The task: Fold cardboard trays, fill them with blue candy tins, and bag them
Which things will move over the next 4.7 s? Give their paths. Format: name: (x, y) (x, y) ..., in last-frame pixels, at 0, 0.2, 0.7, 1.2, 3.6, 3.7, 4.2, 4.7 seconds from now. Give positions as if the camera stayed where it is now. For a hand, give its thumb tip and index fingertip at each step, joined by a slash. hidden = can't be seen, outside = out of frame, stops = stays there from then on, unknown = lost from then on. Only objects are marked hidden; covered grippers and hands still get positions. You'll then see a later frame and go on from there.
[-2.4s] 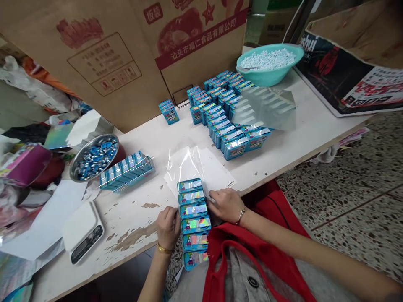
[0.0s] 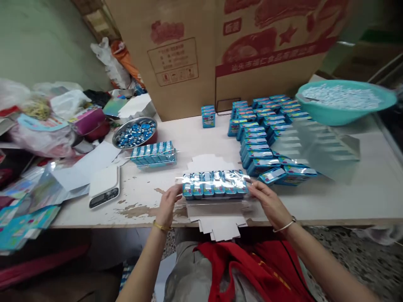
tray filled with blue candy tins: (215, 185) (214, 186) (211, 184) (210, 187) (144, 142) stops
clear plastic bag: (213, 182) (213, 183) (210, 181) (210, 185) (143, 140) stops
white and teal foldable cardboard tray: (215, 204) (215, 204) (215, 204) (215, 204) (215, 204) (215, 204) (214, 192) (216, 193)
right hand: (247, 187)/(250, 194) (246, 187)/(251, 195) (247, 184)/(251, 191) (244, 179)/(244, 187) (211, 214)/(202, 194) (211, 221)/(202, 199) (222, 206)/(214, 197) (253, 228)/(239, 212)

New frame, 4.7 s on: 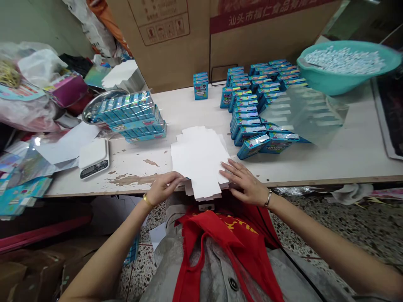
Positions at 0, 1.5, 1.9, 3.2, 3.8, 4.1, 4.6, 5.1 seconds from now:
white and teal foldable cardboard tray: (201, 162) (204, 162) (204, 162) (200, 155) (200, 151) (197, 155) (203, 173) (207, 176)
left hand: (183, 181)/(187, 183) (204, 187)/(205, 187) (205, 186)/(205, 187) (199, 189)/(187, 165) (203, 177)/(208, 170) (214, 186)/(215, 183) (193, 157)/(199, 153) (197, 160)/(200, 158)
right hand: (229, 187)/(219, 174) (223, 189)/(211, 183) (224, 199)/(211, 187) (212, 184)/(203, 176) (211, 182)/(206, 168) (220, 167)/(220, 149) (219, 172)/(211, 163) (223, 168)/(220, 165)

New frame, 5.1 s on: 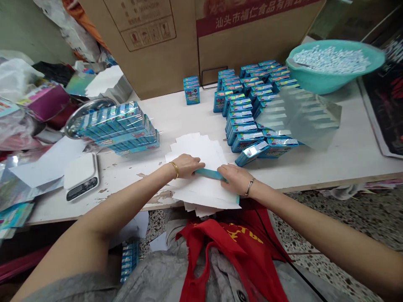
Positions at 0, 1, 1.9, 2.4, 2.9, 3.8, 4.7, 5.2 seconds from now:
white and teal foldable cardboard tray: (207, 186) (201, 175) (196, 171) (196, 170) (196, 172) (202, 182) (207, 176) (208, 172)
left hand: (196, 172)/(198, 170) (186, 167)/(191, 159) (188, 184)/(191, 183) (191, 181)/(192, 180) (189, 183)/(196, 180) (184, 197)/(192, 195) (212, 201)/(206, 199) (213, 207)/(213, 187)
right hand: (224, 180)/(220, 176) (210, 158)/(204, 159) (214, 177)/(211, 179) (207, 179)/(212, 178) (206, 181)/(213, 181) (210, 213)/(213, 200) (221, 194)/(216, 194) (228, 200)/(216, 193)

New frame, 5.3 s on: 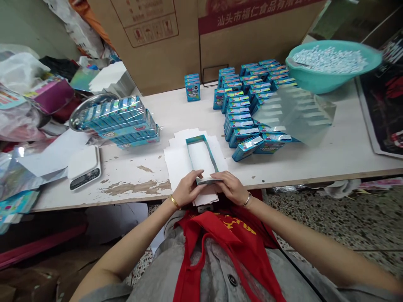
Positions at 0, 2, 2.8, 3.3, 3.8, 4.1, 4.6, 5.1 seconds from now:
white and teal foldable cardboard tray: (203, 159) (197, 153) (198, 160) (199, 158) (200, 156) (197, 157) (201, 155) (199, 153)
bunch of three blue candy tins: (246, 142) (248, 131) (198, 138) (196, 129) stops
bunch of three blue candy tins: (193, 87) (193, 87) (193, 87) (187, 83) (193, 118) (199, 158) (203, 160) (200, 161)
left hand: (206, 189)/(205, 174) (246, 150)/(252, 115) (196, 152)/(201, 121) (188, 92)/(189, 64) unknown
right hand: (219, 184)/(212, 177) (210, 169)/(206, 160) (211, 168)/(209, 152) unknown

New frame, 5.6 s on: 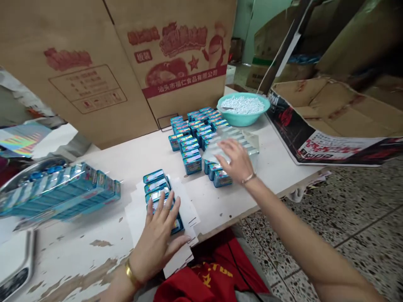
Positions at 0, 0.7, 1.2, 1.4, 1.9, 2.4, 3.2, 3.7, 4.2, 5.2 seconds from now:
white and teal foldable cardboard tray: (164, 210) (164, 210) (164, 210) (164, 210) (164, 210) (164, 210) (164, 210) (165, 214) (159, 239) outside
bunch of three blue candy tins: (157, 187) (157, 187) (157, 187) (157, 187) (157, 187) (157, 187) (157, 187) (159, 190) (155, 207) (145, 256)
bunch of three blue candy tins: (167, 218) (158, 218) (158, 218) (158, 218) (158, 218) (158, 218) (158, 218) (168, 223) (161, 252) outside
clear plastic bag: (232, 148) (227, 150) (235, 148) (241, 151) (253, 157) (244, 164) (169, 192) (182, 197) (166, 210) (153, 216)
left hand: (187, 237)/(181, 199) (224, 216)/(224, 199) unknown
right hand: (214, 157)/(213, 147) (222, 143)/(219, 145) (223, 145)/(221, 135) (226, 155)/(223, 155) (232, 158)/(222, 145) (249, 148)/(234, 140) (175, 200)/(173, 192) (175, 209)/(172, 199) (168, 208)/(161, 196) (161, 224)/(160, 227)

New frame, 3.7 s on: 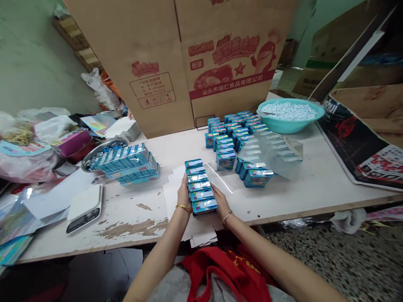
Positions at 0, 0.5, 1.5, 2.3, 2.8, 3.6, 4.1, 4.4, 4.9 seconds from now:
white and teal foldable cardboard tray: (200, 190) (194, 206) (179, 248) (182, 226) stops
bunch of three blue candy tins: (196, 171) (192, 184) (182, 216) (185, 201) stops
bunch of three blue candy tins: (202, 197) (195, 216) (175, 268) (179, 242) stops
clear plastic bag: (216, 180) (204, 184) (190, 189) (192, 179) (189, 178) (185, 173) (186, 174) (189, 172) (191, 172)
right hand: (209, 188)/(205, 182) (206, 183)/(200, 174) (195, 197)/(194, 200) (201, 195)/(193, 191) (199, 189)/(199, 192) (195, 191)/(194, 197) (194, 202)/(192, 206) (200, 199)/(201, 200) (200, 200)/(201, 206)

